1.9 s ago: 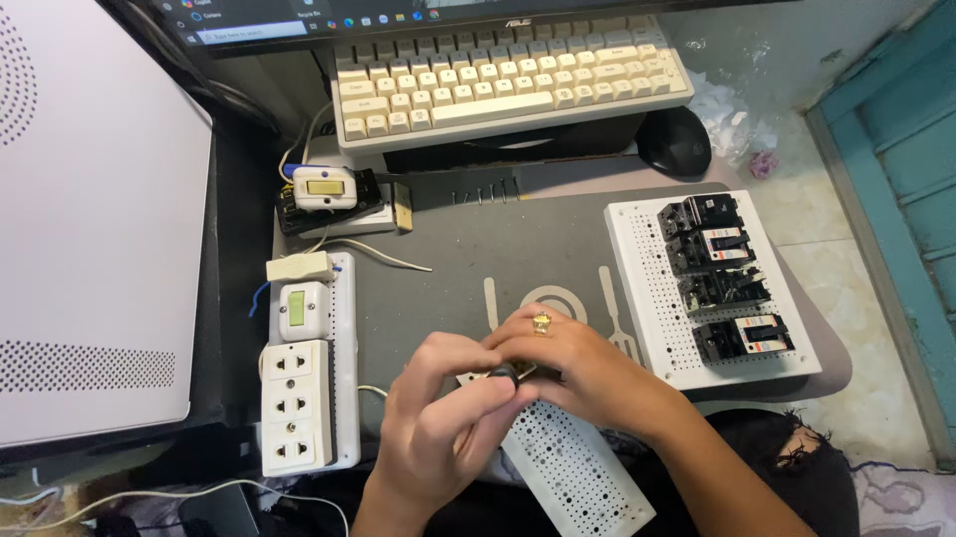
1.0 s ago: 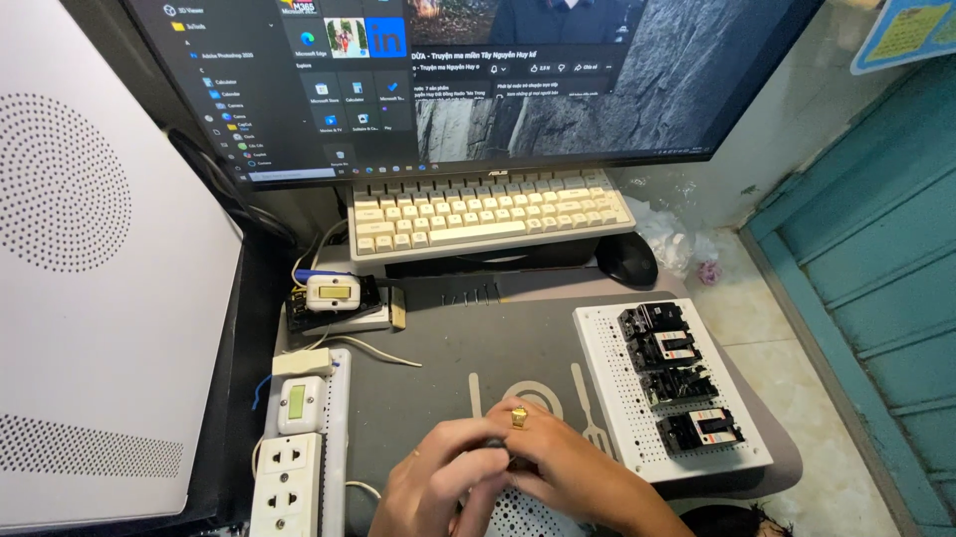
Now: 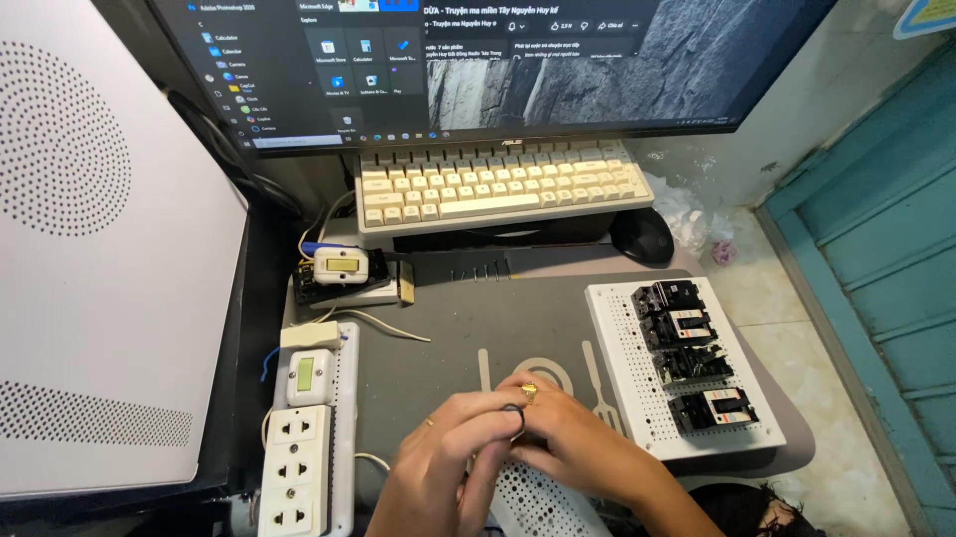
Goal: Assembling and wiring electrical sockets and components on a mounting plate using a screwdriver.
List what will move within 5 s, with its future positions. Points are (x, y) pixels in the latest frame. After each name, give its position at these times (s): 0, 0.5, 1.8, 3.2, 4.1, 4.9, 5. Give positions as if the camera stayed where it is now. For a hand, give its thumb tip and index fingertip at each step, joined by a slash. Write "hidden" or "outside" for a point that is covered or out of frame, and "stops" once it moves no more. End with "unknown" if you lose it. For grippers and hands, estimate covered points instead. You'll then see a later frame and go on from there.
black-handled screwdriver: (512, 421) (505, 424) (502, 421) (486, 430) (483, 432) (482, 423) (476, 427)
narrow perforated mounting plate: (544, 506) (550, 515) (553, 526) (555, 524) (550, 521) (542, 513) (543, 513)
left hand: (505, 438)/(511, 419) (512, 446)/(505, 430) (491, 437)/(496, 418) (507, 450)/(482, 439) (507, 440)/(485, 439) (495, 435)/(472, 428) (492, 439)/(463, 434)
right hand: (495, 448)/(500, 446) (494, 444)/(476, 428) (491, 449)/(500, 436) (493, 448)/(481, 432) (500, 427)/(488, 417) (497, 426)/(482, 406) (499, 428)/(479, 408)

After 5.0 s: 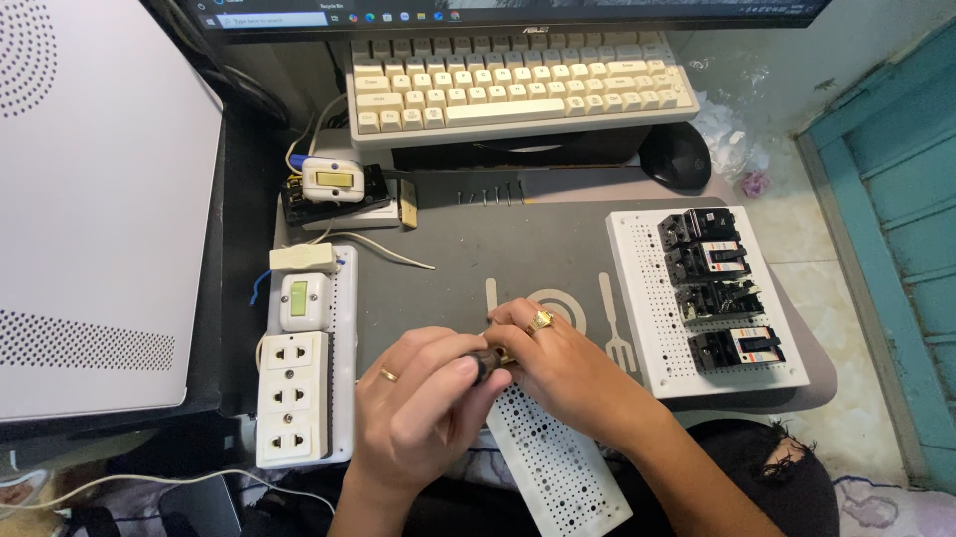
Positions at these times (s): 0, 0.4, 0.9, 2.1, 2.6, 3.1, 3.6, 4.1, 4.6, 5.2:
black-handled screwdriver: (482, 362) (405, 308) (473, 317) (479, 320) (482, 318) (486, 332) (497, 330) (488, 329) (471, 316) (458, 307)
cream fuse holder with wires: (505, 355) (497, 350) (524, 345) (531, 352) (528, 348) (540, 337) (536, 336) (529, 344) (532, 337) (518, 332)
narrow perforated mounting plate: (548, 446) (548, 438) (522, 425) (530, 424) (532, 431) stops
left hand: (500, 375)/(469, 369) (424, 344)/(464, 309) (489, 345)/(498, 333) (480, 354)/(504, 344) (488, 355)/(504, 334) (501, 353)/(530, 337) (510, 341)/(523, 338) (518, 362)/(501, 363) (517, 345)/(516, 336) (508, 368)/(497, 310)
right hand: (505, 361)/(486, 340) (503, 360)/(492, 337) (518, 354)/(524, 335) (547, 370)/(525, 329) (529, 366)/(524, 319) (527, 352)/(524, 318) (527, 353)/(522, 318) (542, 355)/(529, 337) (518, 350)/(519, 337) (523, 349)/(525, 331)

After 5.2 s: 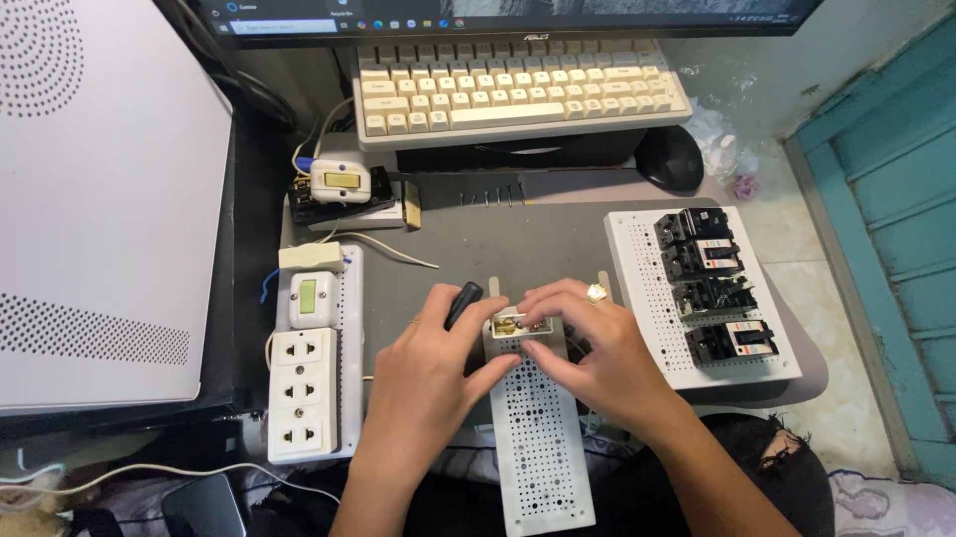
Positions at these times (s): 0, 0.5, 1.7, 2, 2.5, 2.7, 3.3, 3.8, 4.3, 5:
black-handled screwdriver: (463, 303) (478, 307) (484, 326) (451, 310) (447, 297) (451, 299) (439, 292) (377, 315) (184, 359) (237, 351)
cream fuse holder with wires: (521, 327) (521, 329) (532, 313) (507, 292) (496, 293) (499, 295) (492, 290) (454, 297) (287, 353) (334, 331)
narrow perforated mounting plate: (536, 427) (542, 412) (531, 379) (530, 371) (530, 371) (530, 371) (530, 371) (500, 355) (511, 313) (563, 281)
left hand: (512, 362)/(501, 305) (492, 337)/(498, 323) (492, 321)/(511, 325) (475, 316)/(481, 304) (471, 317)/(470, 305) (472, 317)/(470, 308) (464, 317)/(467, 299) (439, 321)/(421, 308) (262, 389)/(220, 366) (309, 366)/(276, 340)
right hand: (527, 343)/(529, 324) (525, 335)/(532, 331) (537, 334)/(539, 333) (588, 281)/(589, 276) (551, 196)/(554, 197) (540, 190)/(546, 193) (509, 346)/(537, 288) (494, 413)/(510, 317) (497, 365)/(532, 295) (553, 346)/(577, 257)

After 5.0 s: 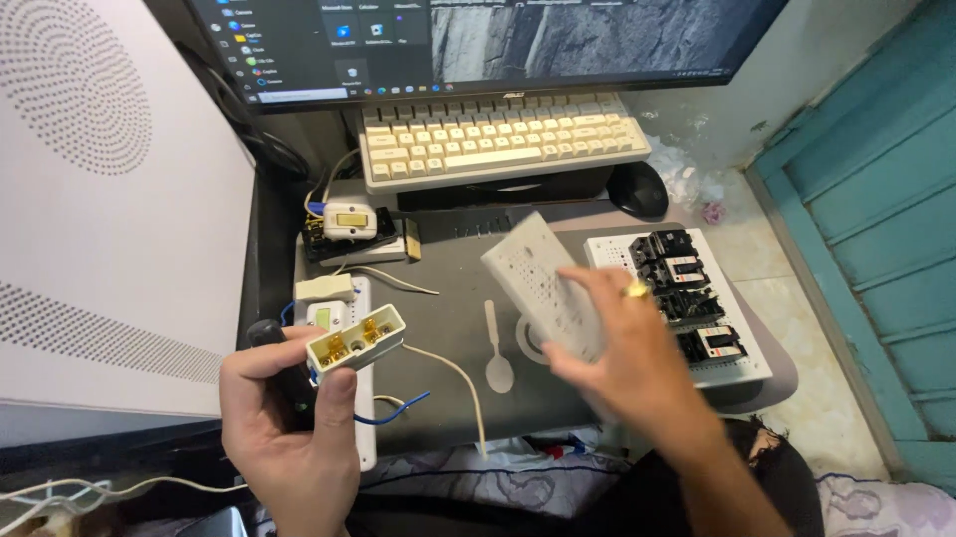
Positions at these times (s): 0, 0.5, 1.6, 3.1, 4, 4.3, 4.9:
black-handled screwdriver: (278, 358) (269, 362) (292, 344) (175, 385) (172, 386) (158, 391) (152, 393)
cream fuse holder with wires: (356, 342) (353, 345) (458, 230) (292, 254) stops
narrow perforated mounting plate: (550, 295) (476, 161) (494, 131) stops
white board with sockets and green switch: (338, 321) (338, 321) (338, 321) (338, 321) (338, 321) (338, 321) (343, 361)
left hand: (338, 368)/(308, 350) (330, 376)/(298, 354) (321, 333)/(326, 314) (234, 375)/(220, 367) (227, 371)/(214, 367) (218, 376)/(204, 377) (214, 382)/(196, 375)
right hand: (546, 355)/(560, 275) (515, 198)/(471, 159) (460, 249)/(458, 238) (372, 245)/(360, 244) (374, 240)/(371, 229) (338, 292)/(361, 249) (324, 451)/(346, 373)

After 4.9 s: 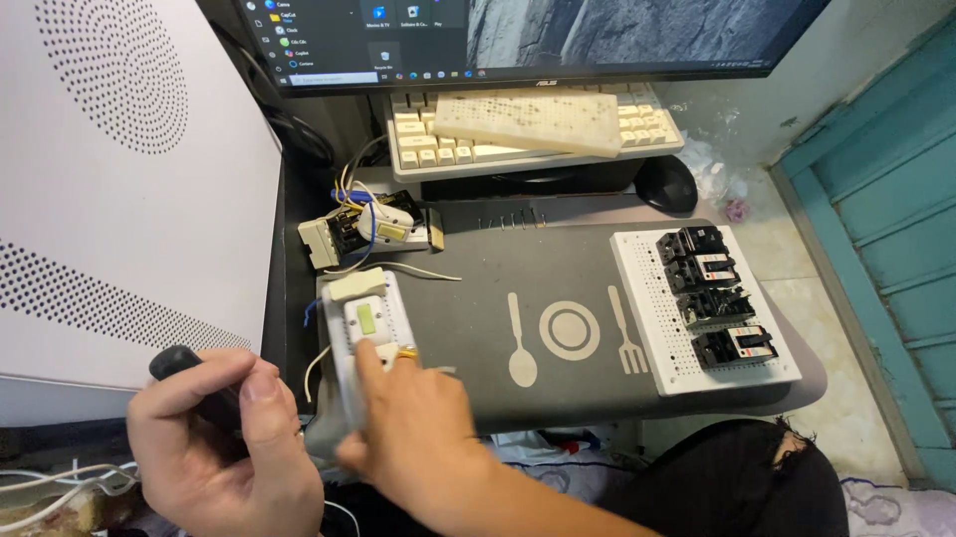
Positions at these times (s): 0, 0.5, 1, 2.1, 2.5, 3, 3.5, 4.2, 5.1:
black-handled screwdriver: (194, 382) (340, 327) (450, 336) (480, 330) (494, 329) (482, 331) stops
white board with sockets and green switch: (373, 354) (530, 360) (529, 371) stops
small steel screw: hidden (486, 339) (488, 371) hidden hidden hidden hidden hidden hidden
left hand: (255, 372)/(236, 365) (370, 344)/(360, 296) (467, 338)/(444, 344) (494, 348)/(468, 321) (490, 352)/(488, 325) (493, 350)/(470, 331) (483, 352)/(469, 323) (474, 347)/(471, 320) (486, 346)/(467, 318)
right hand: (350, 442)/(371, 365) (560, 402)/(522, 318) (524, 421)/(501, 362) (497, 415)/(500, 366) (499, 414)/(496, 361) (497, 412)/(500, 364) (498, 413)/(497, 366) (493, 373)/(499, 365) (485, 374)/(507, 366)

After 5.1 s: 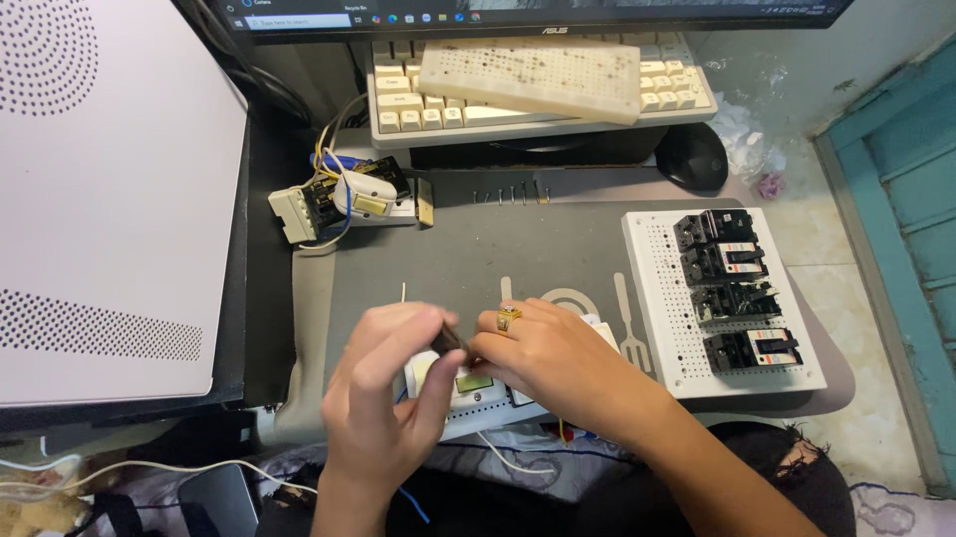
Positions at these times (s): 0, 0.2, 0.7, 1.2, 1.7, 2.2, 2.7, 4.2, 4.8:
black-handled screwdriver: (450, 342) (448, 342) (395, 358) (412, 325) (412, 325) (412, 325) (412, 325) (339, 313) (384, 346)
small steel screw: hidden hidden hidden hidden hidden hidden (470, 352) (552, 192) (558, 193)
left hand: (455, 353)/(430, 323) (446, 355)/(427, 319) (402, 372)/(354, 341) (464, 448)/(429, 373) (453, 418)/(438, 356) (452, 419)/(438, 358) (449, 420)/(439, 355) (360, 358)/(388, 308) (414, 366)/(349, 306)
right hand: (466, 370)/(491, 362) (468, 369)/(488, 361) (485, 348)/(488, 354) (466, 360)/(490, 361) (488, 345)/(493, 350) (483, 343)/(482, 347) (486, 337)/(481, 338) (558, 201)/(567, 182) (522, 342)/(510, 300)

